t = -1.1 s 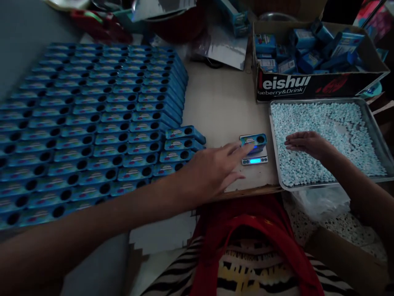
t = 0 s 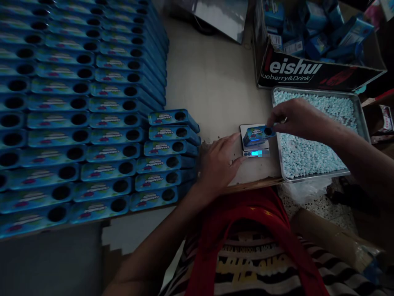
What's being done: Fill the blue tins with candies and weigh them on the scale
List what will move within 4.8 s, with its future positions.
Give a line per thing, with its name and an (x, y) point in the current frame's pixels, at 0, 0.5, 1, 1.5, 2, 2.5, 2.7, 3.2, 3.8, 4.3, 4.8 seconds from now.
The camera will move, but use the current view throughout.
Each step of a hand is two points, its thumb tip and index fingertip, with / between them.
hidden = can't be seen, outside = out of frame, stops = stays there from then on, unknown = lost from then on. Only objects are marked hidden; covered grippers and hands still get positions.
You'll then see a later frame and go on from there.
blue candy tin: (259, 134) (259, 134) (259, 134) (259, 134) (288, 127) (293, 128) (278, 127) (257, 134) (257, 134) (257, 134) (262, 123)
left hand: (241, 154)/(240, 134) (238, 153)/(239, 138) (242, 147)/(238, 128) (248, 149)/(241, 125) (287, 134)/(286, 120) (293, 135)/(292, 121) (278, 134)/(271, 121) (250, 146)/(233, 122) (246, 148)/(245, 129) (255, 147)/(254, 123) (261, 131)/(261, 122)
right hand: (268, 127)/(268, 128) (272, 125)/(270, 123) (303, 151)/(300, 141) (297, 133)/(300, 130) (333, 90)/(320, 105) (344, 90)/(330, 107) (328, 108)/(328, 118) (300, 126)/(300, 126) (296, 126)/(295, 130) (291, 129)/(289, 130) (294, 124)/(290, 122)

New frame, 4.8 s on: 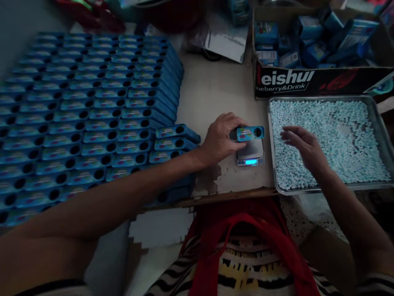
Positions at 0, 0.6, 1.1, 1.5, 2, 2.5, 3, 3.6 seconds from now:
blue candy tin: (249, 133) (243, 125) (238, 125) (244, 135) (239, 127) (177, 114) (175, 121) (176, 124)
left hand: (250, 141)/(249, 132) (244, 136)/(250, 132) (239, 136)/(245, 130) (242, 139)/(242, 135) (248, 131)/(239, 120) (176, 118)/(183, 107) (195, 145)/(204, 134) (233, 174)/(236, 163)
right hand: (284, 133)/(281, 131) (260, 134)/(255, 130) (252, 132)/(250, 129) (254, 132)/(255, 132) (257, 122)/(253, 126) (295, 141)/(300, 141) (288, 144)/(290, 141) (277, 151)/(274, 153)

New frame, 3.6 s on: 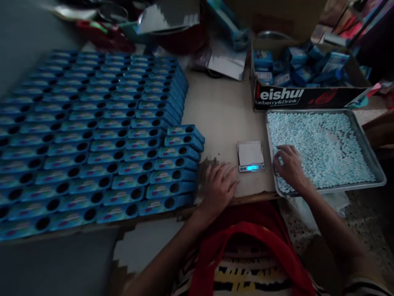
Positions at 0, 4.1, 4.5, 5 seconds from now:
left hand: (236, 178)/(238, 167) (290, 115)/(289, 126) (320, 124)/(293, 119) (314, 121)/(298, 123)
right hand: (275, 155)/(273, 158) (304, 127)/(309, 124) (297, 138)/(306, 127) (298, 143)/(304, 124)

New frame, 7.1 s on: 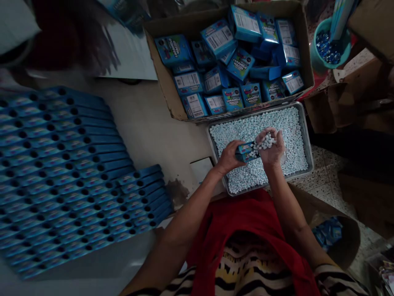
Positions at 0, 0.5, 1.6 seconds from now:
pair of blue candy tins: (246, 152) (245, 151) (254, 144)
handful of pale blue candies: (267, 141) (257, 144) hidden
left hand: (245, 161)/(245, 144) (244, 160)/(242, 143) (257, 154)/(250, 136)
right hand: (280, 128)/(266, 135) (264, 138)/(256, 149) unknown

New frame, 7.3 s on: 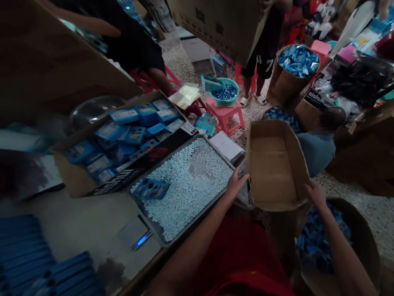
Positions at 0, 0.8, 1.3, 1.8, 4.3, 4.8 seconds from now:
empty black cardboard box: (276, 166) (248, 133) (229, 146) (225, 150) (227, 142) (227, 141)
right hand: (306, 185)/(304, 181) (268, 148)/(269, 146) (252, 143)/(253, 141) (248, 149)/(250, 148) (245, 173)/(249, 170) (242, 160)/(245, 157)

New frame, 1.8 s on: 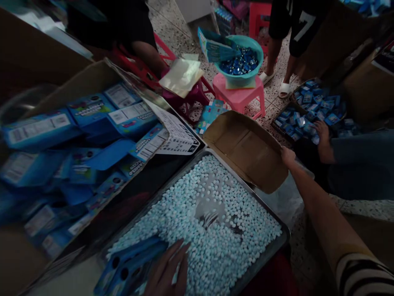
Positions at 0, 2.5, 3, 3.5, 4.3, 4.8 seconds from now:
pair of blue candy tins: (129, 267) (129, 267) (129, 267) (129, 267) (124, 269) outside
empty black cardboard box: (247, 150) (255, 146) (255, 145) (256, 147) hidden hidden
left hand: (184, 262)/(190, 246) outside/(114, 294) unknown
right hand: (281, 151)/(282, 148) (290, 201)/(294, 193) (283, 180)/(286, 172) (274, 165)/(276, 154) (189, 241)/(193, 213) (166, 244)/(173, 248)

